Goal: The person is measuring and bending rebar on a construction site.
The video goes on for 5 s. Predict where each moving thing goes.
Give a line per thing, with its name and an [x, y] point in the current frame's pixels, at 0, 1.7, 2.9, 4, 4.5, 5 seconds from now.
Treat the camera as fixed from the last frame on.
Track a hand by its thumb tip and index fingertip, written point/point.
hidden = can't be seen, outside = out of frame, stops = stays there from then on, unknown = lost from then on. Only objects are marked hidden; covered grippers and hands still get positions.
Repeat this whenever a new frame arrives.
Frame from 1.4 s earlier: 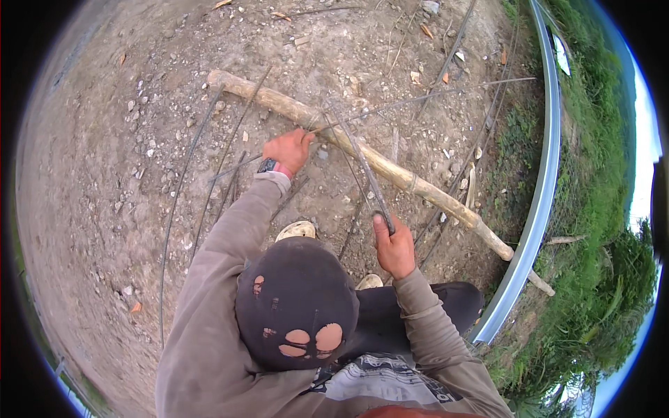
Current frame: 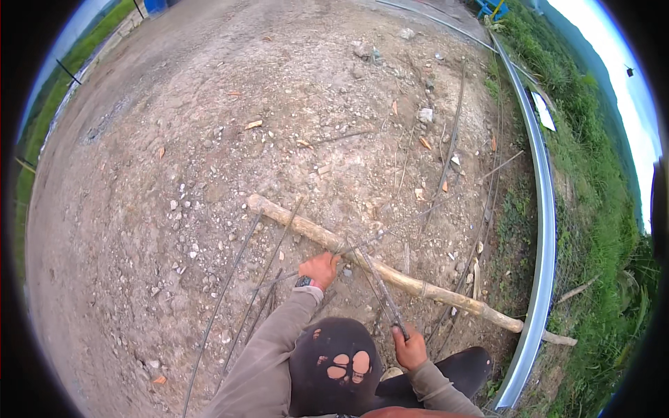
hacksaw: [376, 284] [356, 243] [348, 244] [348, 242] [350, 240] [342, 229]
long thin rebar rod: [389, 230] [385, 223] [366, 225] [380, 217] stops
left hand: [336, 257]/[327, 263] [335, 252]/[325, 257] [324, 248]/[313, 255] [329, 243]/[317, 252] stops
right hand: [389, 325]/[390, 321] [374, 283]/[376, 286] [367, 281]/[370, 287] [368, 277]/[367, 271] [371, 277]/[370, 272] [364, 269]/[364, 264]

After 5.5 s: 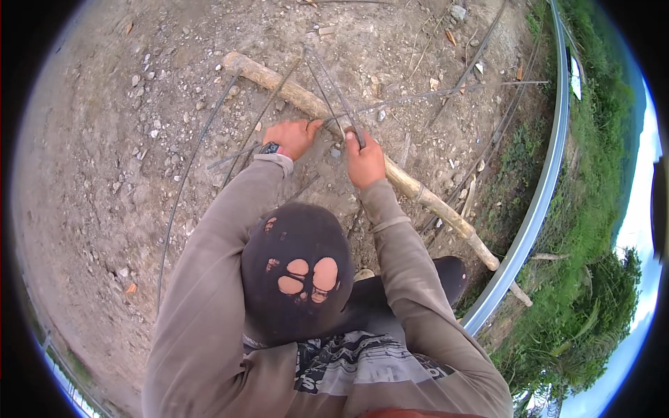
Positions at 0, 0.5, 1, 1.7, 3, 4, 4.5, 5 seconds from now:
hacksaw: [331, 96] [326, 95] [322, 108] [352, 164] [353, 155] [353, 161] [354, 141] [366, 174]
long thin rebar rod: [380, 104] [376, 103] [368, 106] [364, 99] [375, 116] [380, 126] [380, 119] [382, 116]
left hand: [313, 123]/[296, 133] [314, 124]/[297, 133] [310, 126]/[294, 135] [305, 121]/[288, 131] [318, 130]/[298, 139] [321, 134]/[302, 140] [323, 128]/[303, 135] [323, 128]/[303, 135]
right hand: [348, 148]/[349, 144] [341, 148]/[344, 139] [346, 160]/[347, 152] [367, 213]/[368, 201] [366, 214]/[365, 204] [364, 205]/[365, 196] [366, 191]/[365, 183] [377, 225]/[376, 215]

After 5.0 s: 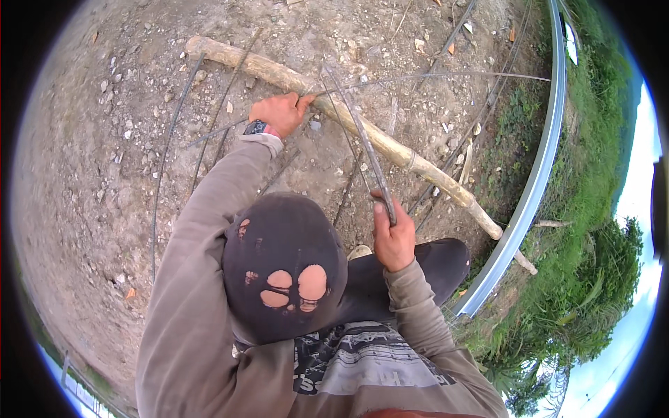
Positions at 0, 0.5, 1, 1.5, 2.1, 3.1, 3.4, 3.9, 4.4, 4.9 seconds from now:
hacksaw: [359, 144] [354, 124] [344, 99] [340, 81] [336, 105] [357, 153] [333, 89] [335, 104] [345, 137] [359, 110]
long thin rebar rod: [374, 83] [378, 83] [379, 83] [383, 84] [378, 86] [374, 86] [381, 87] [378, 88] [371, 86] [388, 78]
right hand: [374, 200]/[372, 189] [368, 182]/[368, 172] [363, 161]/[362, 154] [353, 139]/[354, 133] [351, 159]/[353, 150] [369, 207]/[367, 198] [348, 146]/[349, 138] [349, 158]/[350, 148] [359, 192]/[358, 182] [382, 177]/[380, 163]

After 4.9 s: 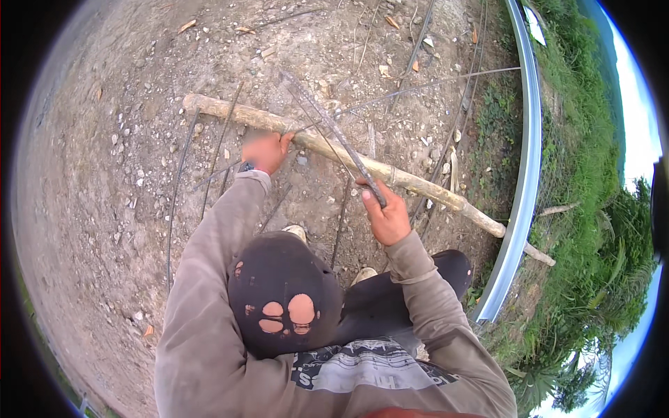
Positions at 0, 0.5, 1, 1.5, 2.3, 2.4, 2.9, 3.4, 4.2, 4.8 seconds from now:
hacksaw: [333, 136] [359, 213] [352, 209] stops
long thin rebar rod: [361, 104] [363, 101] [378, 159] [429, 228] [495, 236] [475, 238] [467, 200] [471, 216] [465, 214] [486, 199]
short rebar piece: hidden hidden hidden hidden hidden hidden [395, 146] [431, 225] [431, 228] [411, 201]
left hand: [291, 135]/[277, 144] [286, 135]/[271, 141] [280, 205]/[262, 216] [269, 231]/[253, 235] [334, 185]/[308, 186] [280, 186]/[259, 190] [372, 167]/[357, 178] [418, 229]/[412, 229] [410, 238]/[401, 243] [379, 215]/[357, 220]
right hand: [364, 191]/[362, 180] [397, 216]/[394, 222] [457, 160]/[438, 158] [552, 227]/[545, 222] [585, 330]/[576, 309] [582, 297]/[571, 286] [546, 202]/[532, 194] [538, 207]/[530, 196] [537, 204]/[530, 190] [523, 183]/[507, 174]

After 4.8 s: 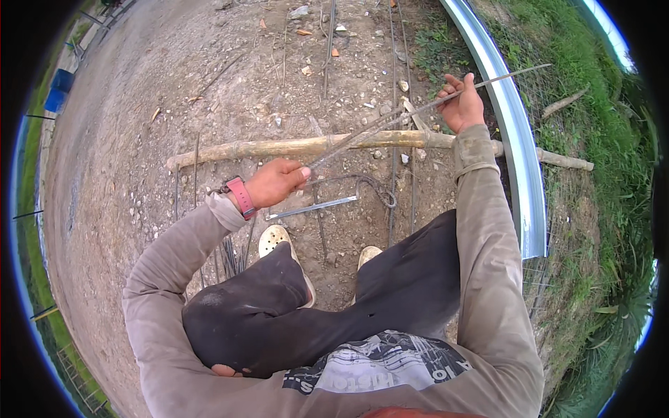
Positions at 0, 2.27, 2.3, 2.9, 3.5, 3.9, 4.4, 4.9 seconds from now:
hacksaw: [329, 195] [271, 149] [271, 149] [272, 155] [286, 159] [273, 150] stops
long thin rebar rod: [423, 109] [276, 127] [277, 127] [276, 130] [278, 153] [261, 144] [260, 168] [264, 135]
short rebar piece: [340, 149] [258, 172] [258, 172] [256, 176] [262, 188] [211, 200] [193, 152] [196, 96]
left hand: [310, 174]/[298, 188] [222, 210]/[220, 219] [222, 210]/[219, 219] [224, 212]/[222, 223] [234, 212]/[235, 223] [204, 226]/[204, 231] [183, 183]/[173, 181] [264, 162]/[267, 167]
right hand: [471, 77]/[448, 80] [309, 175]/[316, 170] [308, 176]/[317, 172] [306, 185]/[315, 190] [318, 186]/[325, 187] [310, 180]/[320, 180] stops

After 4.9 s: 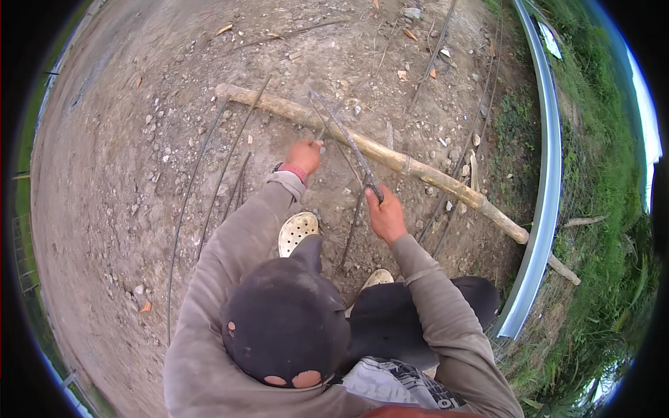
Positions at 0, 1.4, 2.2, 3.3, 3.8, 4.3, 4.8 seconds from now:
hacksaw: [345, 144] [346, 124] [346, 120] [380, 154] [380, 168] [377, 171] [369, 171]
long thin rebar rod: [332, 115] [359, 119] [369, 117] [402, 151] [411, 153] [413, 154] [406, 152]
left hand: [318, 142]/[316, 147] [329, 127]/[314, 134] [328, 127]/[314, 131] [343, 150]/[330, 149] [353, 151]/[341, 150] [350, 151]/[336, 152] [355, 154]/[342, 156]
right hand: [367, 192]/[374, 189] [366, 166]/[370, 170] [361, 163]/[367, 166] [381, 204]/[385, 205] [379, 216]/[383, 215] [376, 212]/[380, 213] [377, 224]/[382, 225]

